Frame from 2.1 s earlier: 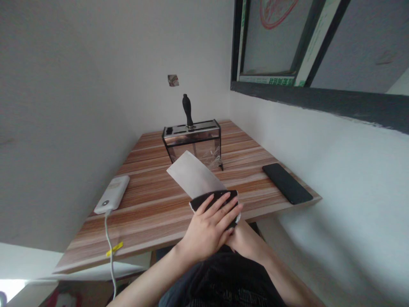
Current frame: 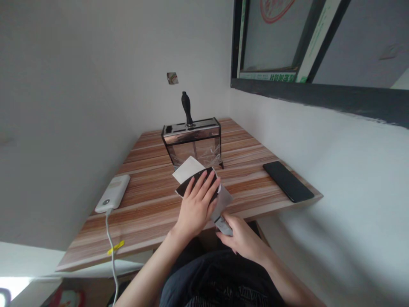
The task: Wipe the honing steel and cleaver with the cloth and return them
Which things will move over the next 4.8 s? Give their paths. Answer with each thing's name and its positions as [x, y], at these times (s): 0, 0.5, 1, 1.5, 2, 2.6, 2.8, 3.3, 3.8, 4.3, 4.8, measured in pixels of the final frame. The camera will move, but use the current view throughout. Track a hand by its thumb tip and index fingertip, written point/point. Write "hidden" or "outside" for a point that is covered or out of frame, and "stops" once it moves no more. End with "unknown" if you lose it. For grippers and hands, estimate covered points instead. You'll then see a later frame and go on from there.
black and white cloth: [199, 186] [217, 204] [215, 203] [196, 184] [183, 168] [200, 185] [210, 194] [213, 196] [200, 186] [196, 182] [193, 178]
left hand: [214, 198]/[220, 180] [232, 221]/[241, 202] [230, 221]/[239, 201] [211, 196]/[217, 177] [198, 176]/[200, 158] [216, 197]/[223, 179] [225, 208]/[232, 189] [230, 212]/[237, 193] [218, 197]/[222, 178] unknown

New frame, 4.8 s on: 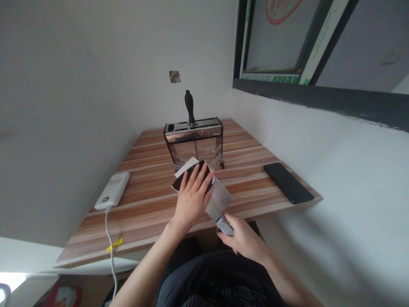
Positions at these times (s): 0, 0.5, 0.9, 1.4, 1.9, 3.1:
steel cleaver: [212, 191] [210, 182] [210, 182] [210, 189] [210, 190] [207, 182]
black and white cloth: [194, 177] [215, 194] [214, 193] [197, 181] [185, 170] [217, 198]
left hand: [210, 189]/[214, 171] [233, 210]/[238, 189] [231, 209]/[238, 189] [213, 191]/[218, 173] [202, 177]/[203, 160] [235, 215]/[242, 196]
right hand: [220, 234]/[221, 231] [222, 230]/[220, 230] [222, 230]/[221, 234] [218, 233]/[217, 230] [218, 235]/[221, 234] [221, 233]/[212, 230]

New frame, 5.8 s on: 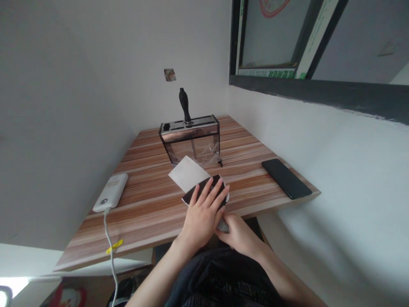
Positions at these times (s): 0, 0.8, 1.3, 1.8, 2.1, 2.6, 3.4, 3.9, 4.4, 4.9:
steel cleaver: [203, 188] [205, 188] [204, 182] [201, 181] [201, 179] [201, 181] [201, 180] [202, 177] stops
black and white cloth: [206, 194] [179, 169] [198, 183] [207, 194] [211, 196] [202, 185] [173, 164] [200, 180] [212, 193] [196, 177]
left hand: [221, 207]/[230, 187] [196, 174]/[197, 157] [215, 194]/[220, 175] [223, 207]/[230, 187] [227, 211]/[235, 192] [217, 195]/[223, 176] [193, 167]/[192, 151] [219, 190]/[223, 173] [230, 204]/[236, 188] [214, 185]/[219, 170]
right hand: [217, 230]/[212, 225] [211, 232]/[217, 227] [213, 223]/[212, 220] [221, 229]/[220, 234] [222, 227]/[219, 233] [215, 225]/[210, 215] [210, 221]/[216, 216] [213, 219]/[211, 211] [226, 222]/[224, 226] [211, 218]/[212, 211]

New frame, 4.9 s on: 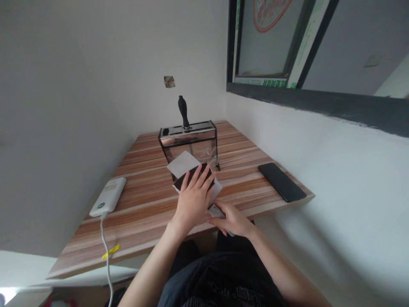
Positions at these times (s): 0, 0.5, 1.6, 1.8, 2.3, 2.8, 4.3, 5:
black and white cloth: [194, 181] [179, 161] [209, 190] [211, 191] [206, 187] [189, 167] hidden [183, 195]
left hand: [211, 188]/[217, 173] [197, 165]/[199, 152] [227, 201]/[231, 187] [228, 202]/[234, 189] [223, 198]/[230, 185] [207, 176]/[211, 162] unknown
right hand: [209, 222]/[209, 214] [208, 220]/[210, 213] [222, 222]/[224, 229] [220, 221]/[224, 228] [211, 218]/[215, 219] unknown

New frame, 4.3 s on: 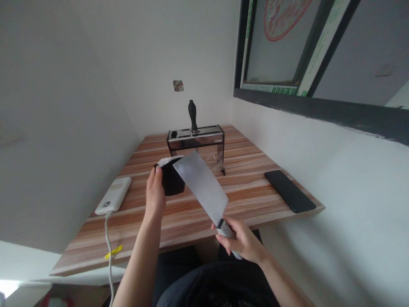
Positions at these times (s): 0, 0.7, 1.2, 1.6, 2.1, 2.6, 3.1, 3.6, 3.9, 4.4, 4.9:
steel cleaver: [206, 188] [205, 176] [206, 178] [202, 185] [202, 187] [202, 185] [202, 184] [205, 182] [206, 182] [206, 183] [203, 185]
black and white cloth: hidden [187, 199] [178, 200] [172, 191] [202, 199] [203, 199] [201, 191] [203, 187] [204, 186] [203, 191] [198, 175]
right hand: [215, 236]/[213, 231] [219, 214]/[224, 211] [226, 205]/[218, 207] [224, 204]/[214, 212] [223, 202]/[218, 221] [223, 204]/[220, 222] [215, 213]/[217, 218] [214, 216]/[219, 216] [215, 215]/[219, 215] [215, 215]/[218, 215] [214, 217]/[215, 215]

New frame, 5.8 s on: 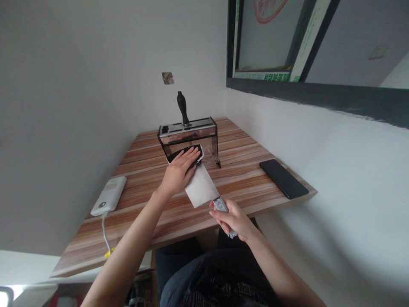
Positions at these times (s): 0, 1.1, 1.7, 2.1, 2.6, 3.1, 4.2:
black and white cloth: [186, 158] [207, 188] [196, 169] [185, 158] [189, 165] [203, 186] [192, 162]
left hand: [195, 167]/[202, 153] [215, 202]/[225, 188] [208, 181]/[216, 167] [198, 167]/[203, 154] [202, 174]/[205, 160] [214, 199]/[222, 182] [206, 169]/[210, 156]

